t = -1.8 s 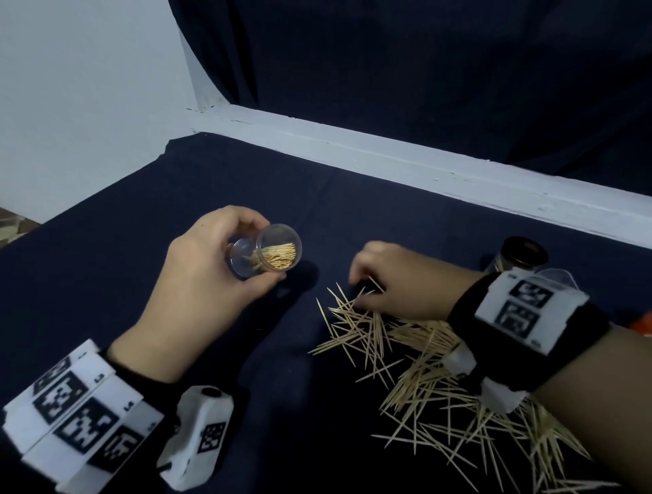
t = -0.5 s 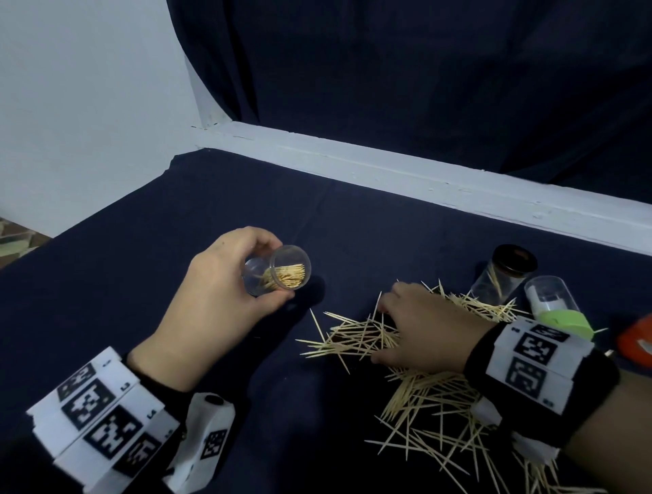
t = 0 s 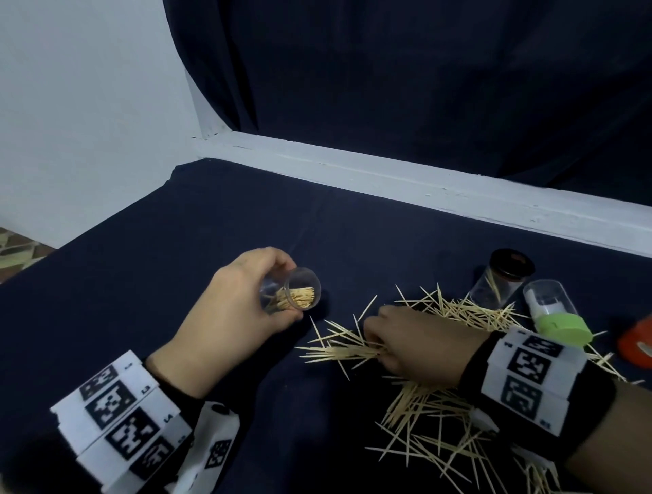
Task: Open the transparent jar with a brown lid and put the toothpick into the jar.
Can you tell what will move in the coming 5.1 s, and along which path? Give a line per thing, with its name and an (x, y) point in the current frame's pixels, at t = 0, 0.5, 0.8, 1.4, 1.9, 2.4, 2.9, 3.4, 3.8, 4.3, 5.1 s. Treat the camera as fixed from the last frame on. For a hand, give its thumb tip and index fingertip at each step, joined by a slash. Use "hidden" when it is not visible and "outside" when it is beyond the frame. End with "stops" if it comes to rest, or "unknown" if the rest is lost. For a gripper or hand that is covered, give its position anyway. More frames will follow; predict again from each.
open transparent jar: (290, 291) (319, 300) (371, 301) (415, 294) (415, 294) (415, 292) (408, 283) (412, 266) (422, 281) (438, 298) (390, 294)
small bunch of toothpicks: (365, 349) (403, 293) (462, 238) (452, 276) (428, 294) (425, 292) (423, 283) (426, 272) hidden hidden hidden
left hand: (303, 318)/(297, 275) (327, 326)/(325, 285) (382, 332)/(374, 291) (444, 314)/(428, 274) (441, 320)/(422, 278) (443, 317)/(422, 273) (426, 312)/(417, 267) (425, 296)/(425, 250) (436, 308)/(440, 266) (448, 330)/(455, 281) (398, 320)/(400, 279)
right hand: (373, 353)/(365, 340) (391, 297)/(384, 300) (446, 239)/(439, 233) (438, 256)/(438, 251) (430, 245)/(436, 235) (443, 241)/(417, 235) (441, 290)/(447, 274) (425, 287)/(424, 268) (449, 286)/(438, 272) (465, 309)/(460, 297) (423, 380)/(425, 333)

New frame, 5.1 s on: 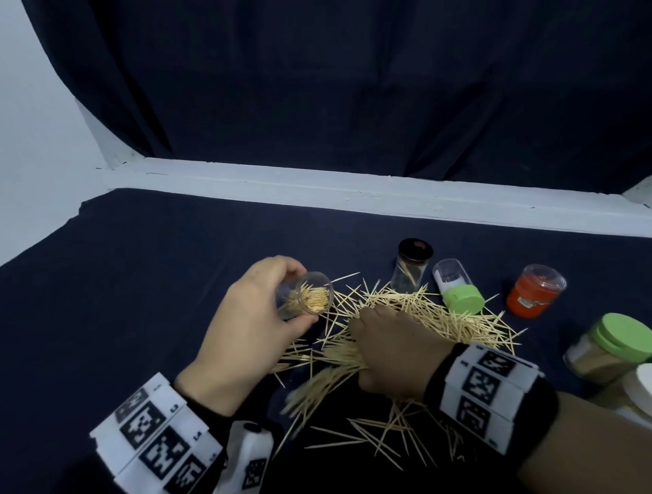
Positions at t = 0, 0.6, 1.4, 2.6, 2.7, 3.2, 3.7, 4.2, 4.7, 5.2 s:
open transparent jar: (305, 296) (303, 297) (311, 309) (323, 302) (320, 303) (319, 297) (319, 287) (317, 285) (316, 284) (322, 282)
thick bunch of toothpicks: (341, 362) (347, 358) (342, 305) (341, 299) (339, 298) (341, 287) (335, 284) stops
left hand: (316, 319)/(310, 281) (315, 321)/(307, 285) (328, 329)/(322, 293) (346, 319)/(341, 284) (347, 318)/(341, 282) (347, 317)/(335, 270) (344, 310)/(334, 262) (342, 306)/(335, 263) (336, 307)/(327, 260) (344, 305)/(336, 256)
right hand: (352, 370)/(351, 326) (367, 342)/(356, 327) (381, 295)/(365, 291) (349, 293)/(343, 290) (351, 284)/(339, 284) (353, 285)/(349, 275) (379, 285)/(340, 275) (342, 301)/(340, 239) (336, 286)/(335, 258) (344, 278)/(334, 256)

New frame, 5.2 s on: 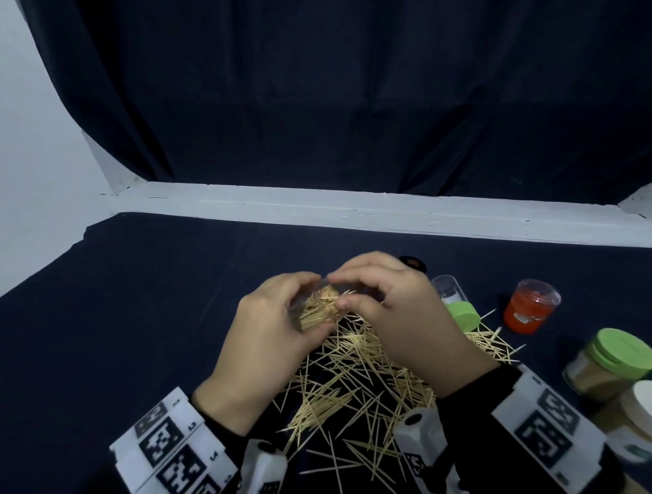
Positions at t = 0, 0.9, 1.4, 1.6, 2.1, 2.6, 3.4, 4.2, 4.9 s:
open transparent jar: (314, 305) (312, 277) (309, 273) (314, 277) (316, 298) (312, 309) (275, 299) (254, 297) (261, 300)
bunch of toothpicks: hidden hidden hidden hidden hidden hidden (305, 404) (278, 372) (318, 294)
left hand: (336, 327)/(327, 279) (329, 305)/(318, 263) (327, 298)/(313, 253) (331, 301)/(318, 256) (328, 323)/(321, 276) (326, 333)/(319, 289) (291, 316)/(279, 277) (270, 315)/(253, 278) (275, 318)/(259, 280)
right hand: (335, 301)/(325, 280) (314, 295)/(315, 295) (347, 293)/(310, 270) (348, 276)/(332, 265) (413, 281)/(400, 256) (454, 403)/(480, 380) (334, 405)/(288, 351) (289, 377)/(280, 346) (321, 307)/(330, 313)

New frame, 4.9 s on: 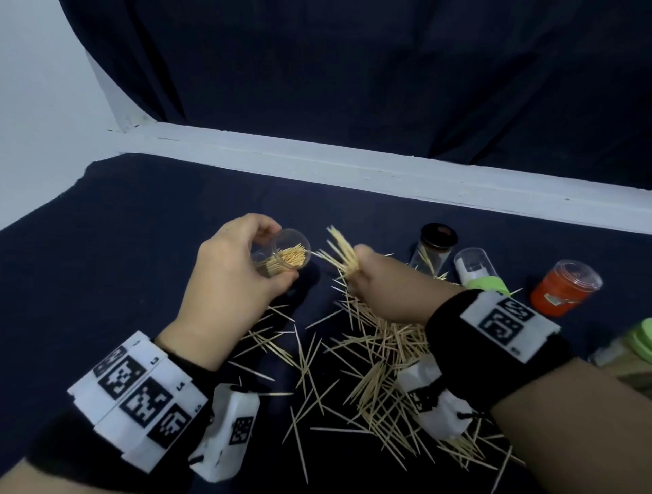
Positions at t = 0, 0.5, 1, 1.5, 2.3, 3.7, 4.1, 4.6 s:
open transparent jar: (282, 254) (360, 279) (357, 269) (347, 269) (351, 261) (370, 264) (382, 268) (369, 266)
bunch of toothpicks: (342, 254) (409, 213) (379, 245) (363, 259) (370, 256) hidden hidden hidden
left hand: (296, 274)/(282, 231) (382, 300)/(364, 263) (379, 281)/(365, 246) (370, 287)/(360, 248) (367, 280)/(359, 238) (386, 289)/(383, 243) (400, 294)/(394, 246) (381, 290)/(382, 245)
right hand: (344, 268)/(353, 275) (391, 205)/(383, 206) (368, 250)/(351, 245) (359, 261)/(362, 244) (367, 258)/(381, 215) (378, 276)/(383, 271) (399, 276)/(399, 267) (463, 394)/(487, 367)

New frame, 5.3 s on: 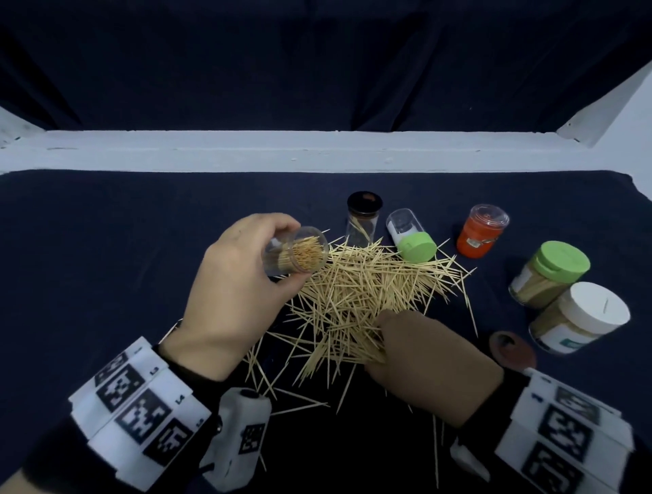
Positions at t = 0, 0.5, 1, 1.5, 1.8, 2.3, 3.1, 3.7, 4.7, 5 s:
open transparent jar: (295, 253) (297, 254) (296, 255) (295, 256) (297, 256) (295, 255) (309, 271) (313, 271) (315, 268) (317, 266)
bunch of toothpicks: (362, 343) (375, 357) (375, 357) (375, 357) (375, 357) (358, 330) (362, 271) (341, 262) (339, 254) (343, 250)
left hand: (310, 274)/(299, 231) (313, 275)/(302, 231) (314, 276)/(302, 231) (313, 275)/(301, 230) (314, 275)/(303, 231) (310, 278)/(300, 236) (319, 290)/(318, 253) (319, 293)/(322, 252) (327, 290)/(324, 233) (326, 291)/(330, 230)
right hand: (359, 354)/(373, 334) (459, 441)/(411, 408) (424, 353)/(436, 343) (427, 349)/(434, 346) (387, 318)/(404, 328) (363, 342)/(364, 329) (406, 288)/(383, 280) (388, 260)/(366, 248) (343, 257)/(335, 246) (338, 252)/(326, 235)

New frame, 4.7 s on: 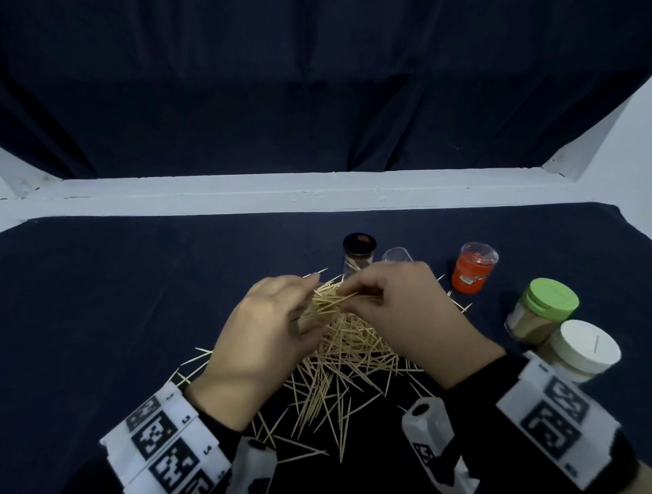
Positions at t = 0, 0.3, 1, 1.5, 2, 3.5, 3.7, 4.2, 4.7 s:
open transparent jar: (312, 312) (313, 310) (307, 302) (319, 307) (319, 304) (315, 290) (325, 294) (326, 295) (302, 290)
left hand: (324, 333)/(320, 277) (323, 334)/(326, 275) (315, 327)/(310, 275) (330, 332)/(324, 281) (329, 331)/(325, 279) (330, 307)/(314, 260) (335, 316)/(324, 267) (339, 314)/(327, 267) (319, 314)/(306, 268)
right hand: (338, 302)/(330, 291) (333, 298)/(321, 281) (321, 305)/(327, 256) (344, 303)/(338, 283) (350, 285)/(344, 269) (346, 285)/(331, 275) (337, 306)/(329, 303) (337, 300)/(328, 289) (400, 306)/(400, 283)

